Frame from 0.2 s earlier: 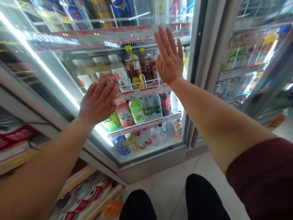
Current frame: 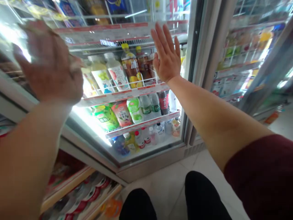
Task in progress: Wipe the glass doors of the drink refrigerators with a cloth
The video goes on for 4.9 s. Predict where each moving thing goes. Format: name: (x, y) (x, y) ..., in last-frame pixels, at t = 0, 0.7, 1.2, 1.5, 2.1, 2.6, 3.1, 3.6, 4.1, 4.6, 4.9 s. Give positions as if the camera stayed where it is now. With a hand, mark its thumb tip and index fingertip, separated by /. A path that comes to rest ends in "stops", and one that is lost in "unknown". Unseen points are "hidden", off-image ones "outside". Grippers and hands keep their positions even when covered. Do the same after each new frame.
beige patterned cloth: (48, 43) (115, 93) (119, 95) (91, 73) (111, 90) (96, 56) (102, 44) (59, 45) (50, 77) (49, 83) (110, 101)
left hand: (80, 77)/(63, 44) (113, 103)/(118, 88) (118, 106)/(126, 96) (107, 94)/(99, 72) (113, 105)/(121, 94) (108, 81)/(105, 57) (118, 77)/(115, 52) (81, 74)/(63, 42) (80, 96)/(54, 73) (77, 97)/(48, 78) (116, 112)/(118, 99)

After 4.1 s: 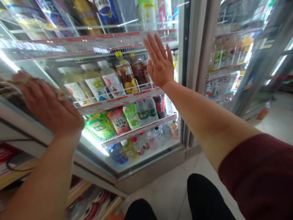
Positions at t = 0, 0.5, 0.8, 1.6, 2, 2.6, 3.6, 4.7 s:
beige patterned cloth: (39, 87) (39, 93) (105, 108) (123, 103) (93, 96) (101, 102) (110, 98) (68, 68)
left hand: (73, 105)/(44, 83) (69, 106)/(37, 88) (112, 119)/(113, 105) (127, 112)/(129, 99) (113, 103)/(114, 87) (114, 108)/(121, 99) (126, 105)/(129, 91) (94, 86)/(84, 64)

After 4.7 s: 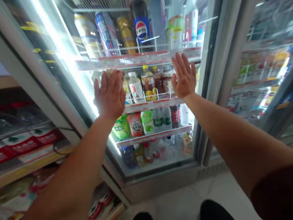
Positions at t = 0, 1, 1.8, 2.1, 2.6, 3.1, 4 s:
beige patterned cloth: (112, 78) (105, 25) outside outside outside outside outside
left hand: (126, 93)/(122, 75) (116, 49)/(98, 2) (58, 12)/outside (53, 7)/outside (49, 2)/outside (48, 3)/outside (54, 7)/outside
right hand: (175, 77)/(171, 58) (138, 92)/(114, 72) outside (81, 13)/outside (83, 12)/outside outside outside

